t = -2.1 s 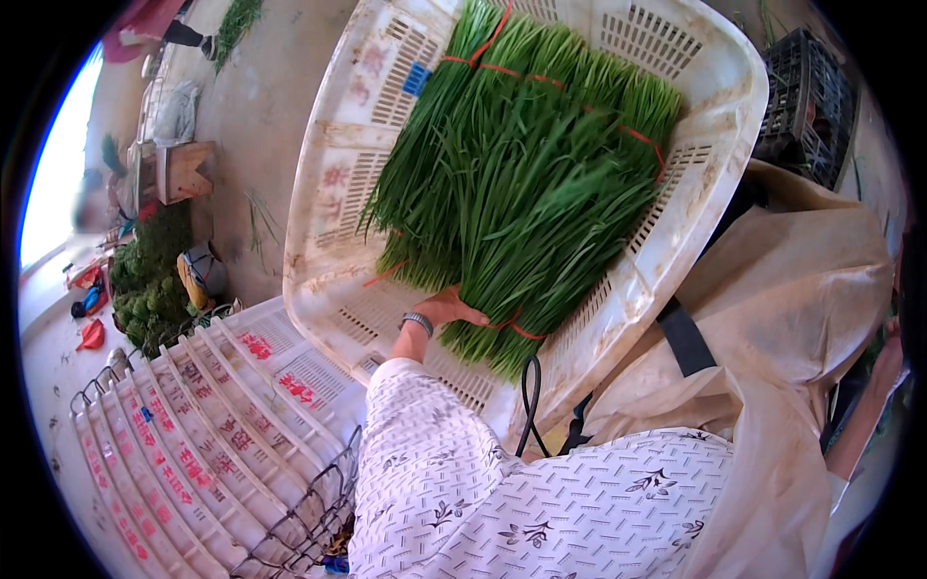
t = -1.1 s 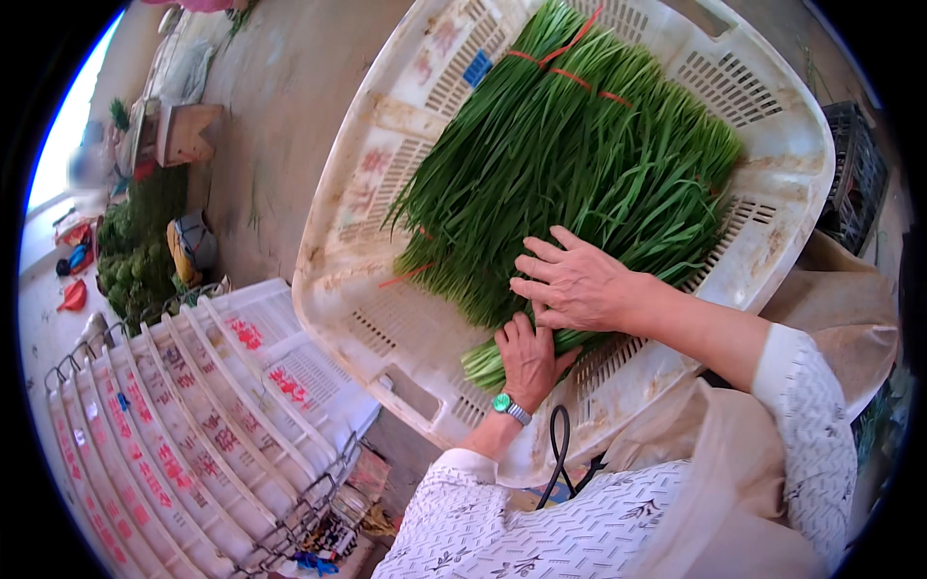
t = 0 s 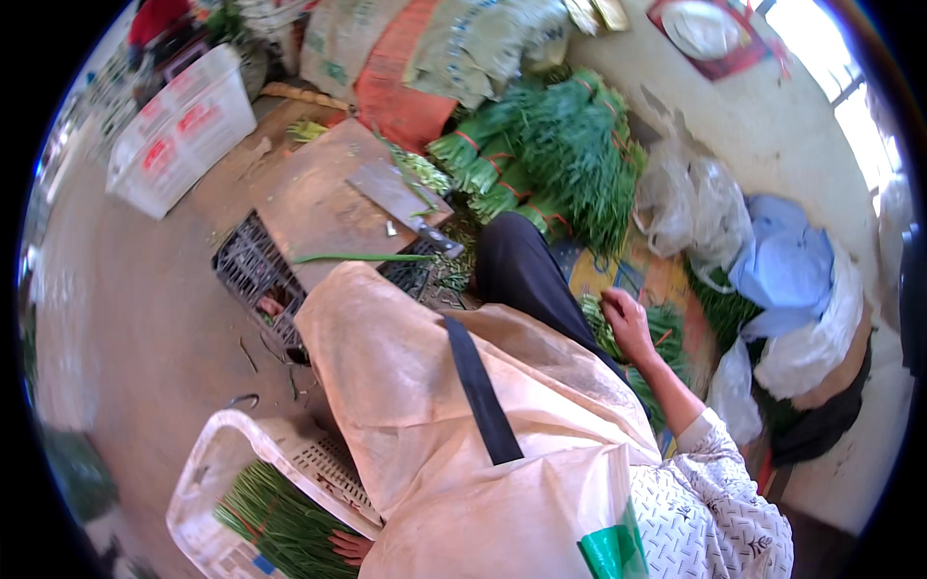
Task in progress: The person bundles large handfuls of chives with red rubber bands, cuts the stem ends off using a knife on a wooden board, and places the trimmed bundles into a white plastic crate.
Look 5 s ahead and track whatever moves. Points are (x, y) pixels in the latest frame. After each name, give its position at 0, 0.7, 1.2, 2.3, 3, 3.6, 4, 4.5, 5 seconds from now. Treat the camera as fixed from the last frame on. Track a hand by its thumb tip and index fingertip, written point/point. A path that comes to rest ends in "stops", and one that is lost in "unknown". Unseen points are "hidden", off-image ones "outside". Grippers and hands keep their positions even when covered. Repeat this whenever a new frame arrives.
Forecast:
chive bundle with red band: (587, 159) (587, 159) (591, 166) (240, 297) (272, 273) (271, 263) (293, 276) stops
steel cleaver: (398, 203) (398, 203) (398, 203) (382, 201) (407, 162) (397, 147) (389, 171) (373, 187) (355, 201)
left hand: (346, 511)/(314, 513) (294, 492)/(264, 485) (239, 500)/(206, 490) (273, 248)/(258, 208) (333, 254)/(305, 183) (316, 246)/(289, 178) (359, 251)/(321, 203) (355, 256)/(322, 215) (355, 248)/(327, 213)
right hand: (598, 305)/(597, 295) (604, 149)/(617, 157) (607, 141)/(615, 139) (401, 241)/(392, 213) (428, 195)/(422, 196) (424, 181)/(425, 180) (420, 201)/(424, 199) (416, 208)/(417, 208) (393, 223)/(394, 225)

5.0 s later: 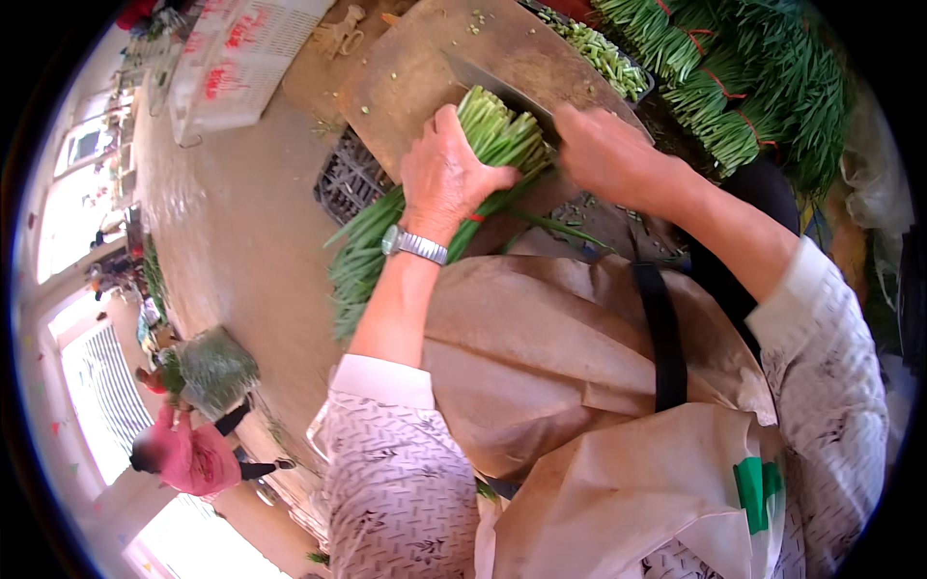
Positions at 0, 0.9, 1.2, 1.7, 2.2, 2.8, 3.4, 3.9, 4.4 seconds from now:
chive bundle with red band: (432, 210) (428, 205) (423, 210) (412, 231) (417, 239) (435, 226) (333, 218) (533, 321) (565, 313)
steel cleaver: (510, 98) (524, 80) (534, 99) (539, 111) (542, 118) (540, 83) (534, 81) (519, 68) (519, 68)
left hand: (515, 165)/(466, 116) (494, 193)/(431, 119) (492, 185)/(443, 134) (502, 186)/(453, 139) (518, 185)/(468, 135) (527, 162)/(485, 125) (352, 168)/(266, 135) (397, 377)/(359, 333) (556, 377)/(468, 241)
right hand: (573, 135)/(574, 132) (603, 131)/(601, 127) (612, 161)/(618, 162) (606, 159)/(608, 151) (588, 159)/(595, 156) (592, 138)/(591, 123) (598, 127)/(588, 94) (643, 184)/(603, 168) (687, 285)/(656, 238)

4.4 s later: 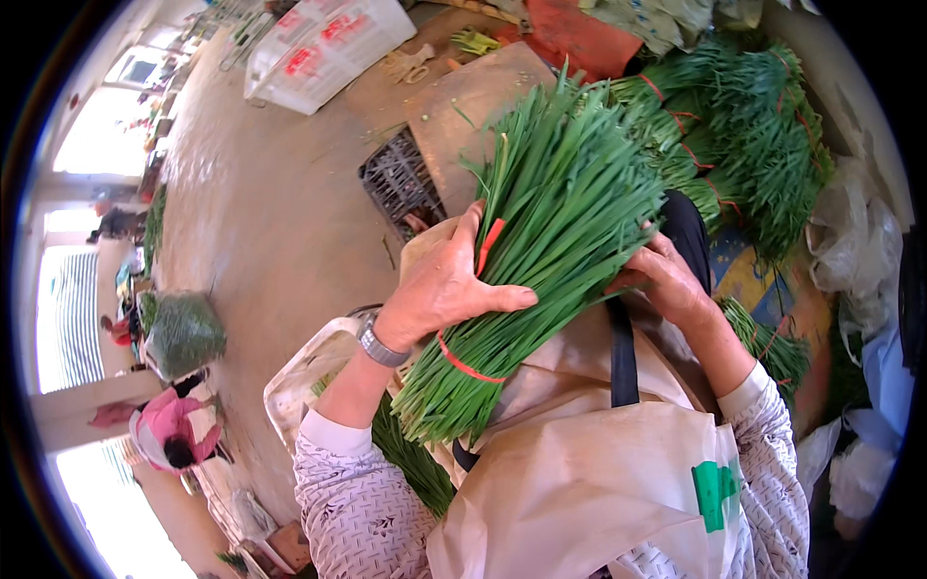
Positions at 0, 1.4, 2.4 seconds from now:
chive bundle with red band: (536, 261) (560, 300) (569, 282)
single chive leaf: hidden (598, 262) (294, 331)
left hand: (525, 298)/(477, 200) (551, 328)/(552, 283) (432, 374)/(446, 376)
right hand: (628, 249)/(608, 226) (626, 245)/(610, 222) (609, 334)/(601, 312)

